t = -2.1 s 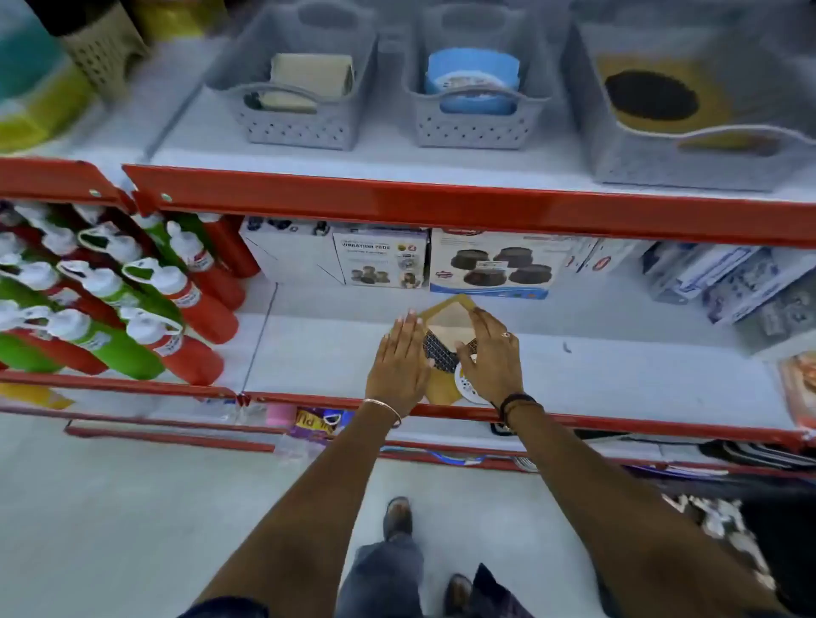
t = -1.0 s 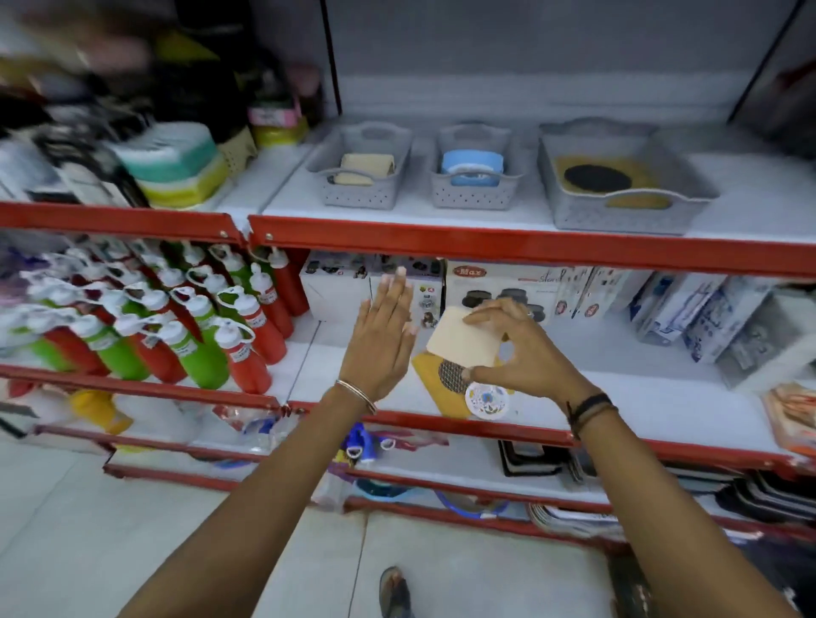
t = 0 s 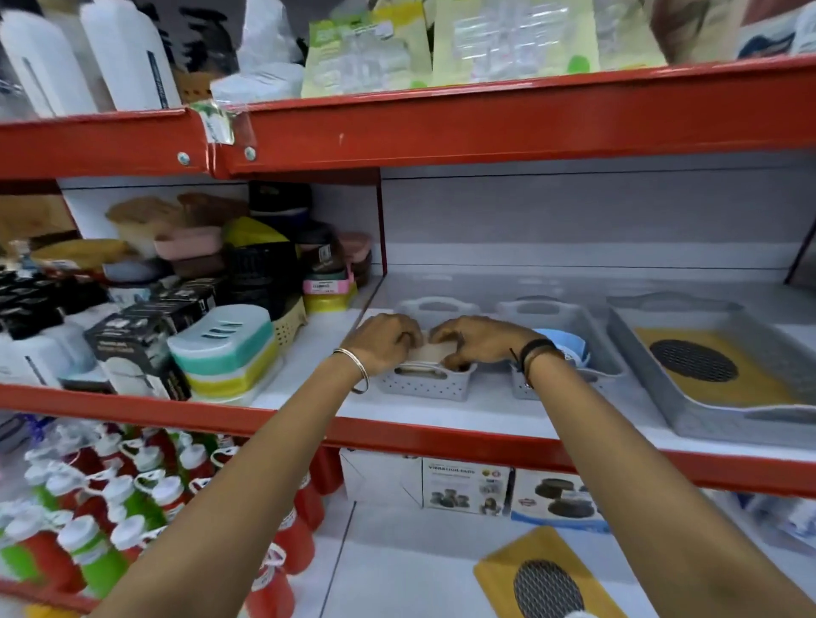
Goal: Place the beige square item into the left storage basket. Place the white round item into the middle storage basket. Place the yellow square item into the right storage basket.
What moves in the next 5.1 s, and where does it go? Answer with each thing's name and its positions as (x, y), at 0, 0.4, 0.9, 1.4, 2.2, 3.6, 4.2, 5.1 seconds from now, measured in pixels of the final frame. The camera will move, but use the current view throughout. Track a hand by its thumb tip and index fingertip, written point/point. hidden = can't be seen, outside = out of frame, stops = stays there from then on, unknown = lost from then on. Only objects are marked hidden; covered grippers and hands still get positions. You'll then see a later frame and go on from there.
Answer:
white round patterned disc: (580, 614) (580, 614) (580, 614) outside (651, 520) (543, 353) stops
yellow square mat with black mesh center: (547, 589) (547, 589) (547, 589) (547, 589) (547, 589) (547, 589) (550, 597) (564, 566)
left hand: (400, 335)/(419, 341) (434, 333)/(449, 322) (553, 562)/(557, 524) outside/(517, 585) (564, 513)/(540, 444) (579, 424)/(589, 407) outside/(509, 609) outside/(487, 582)
right hand: (443, 364)/(430, 337) (466, 336)/(457, 312) (593, 561)/(581, 535) outside/(597, 612) (667, 590)/(632, 471) (675, 389)/(642, 384) outside/(618, 616) (652, 613)/(668, 615)

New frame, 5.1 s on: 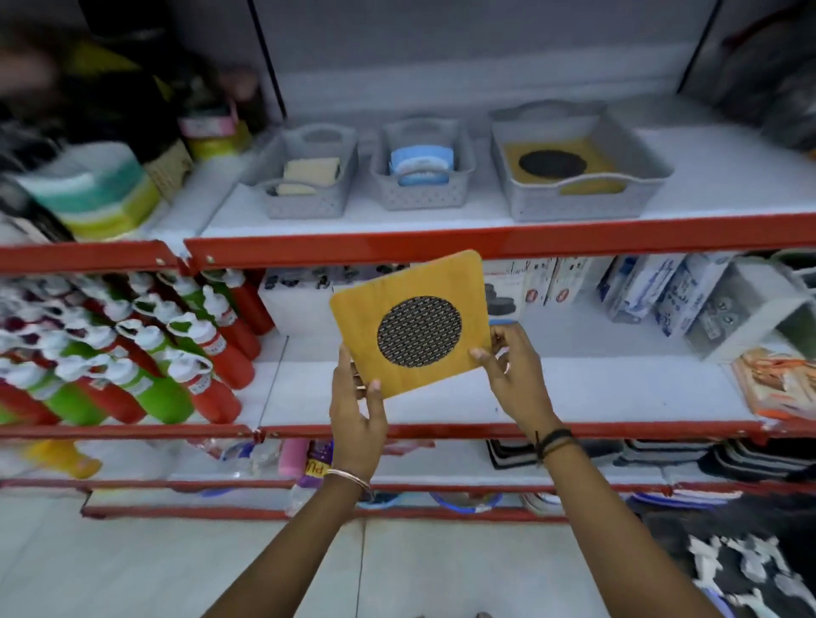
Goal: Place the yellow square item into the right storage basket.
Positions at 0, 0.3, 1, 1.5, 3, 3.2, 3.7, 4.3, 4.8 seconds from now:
beige square coaster: (310, 172) (310, 172) (310, 172) (310, 172) (310, 172) (309, 172) (308, 173) (294, 183) (294, 183)
yellow square mat with black mesh center: (417, 329) (458, 164) (568, 156) (559, 165) (545, 155) stops
small gray perforated basket: (306, 173) (306, 173) (306, 173) (306, 173) (306, 173) (306, 173) (306, 173) (306, 173) (279, 183)
small gray basket with blue holder: (422, 164) (422, 164) (422, 164) (422, 164) (422, 164) (422, 164) (422, 164) (422, 164) (420, 183)
left hand: (376, 377)/(347, 339) (385, 225)/(350, 166) (560, 174)/(539, 156) (548, 187)/(543, 183) (360, 135)/(356, 99) (301, 188)/(309, 159) (290, 177)/(295, 145) (280, 154)/(291, 163) (276, 203)/(275, 223)
right hand: (474, 346)/(484, 345) (528, 211)/(538, 204) (609, 137)/(627, 152) (572, 186)/(551, 163) (385, 132)/(388, 97) (321, 172)/(322, 142) (318, 165)/(328, 148) (363, 126)/(375, 135) (384, 207)/(389, 212)

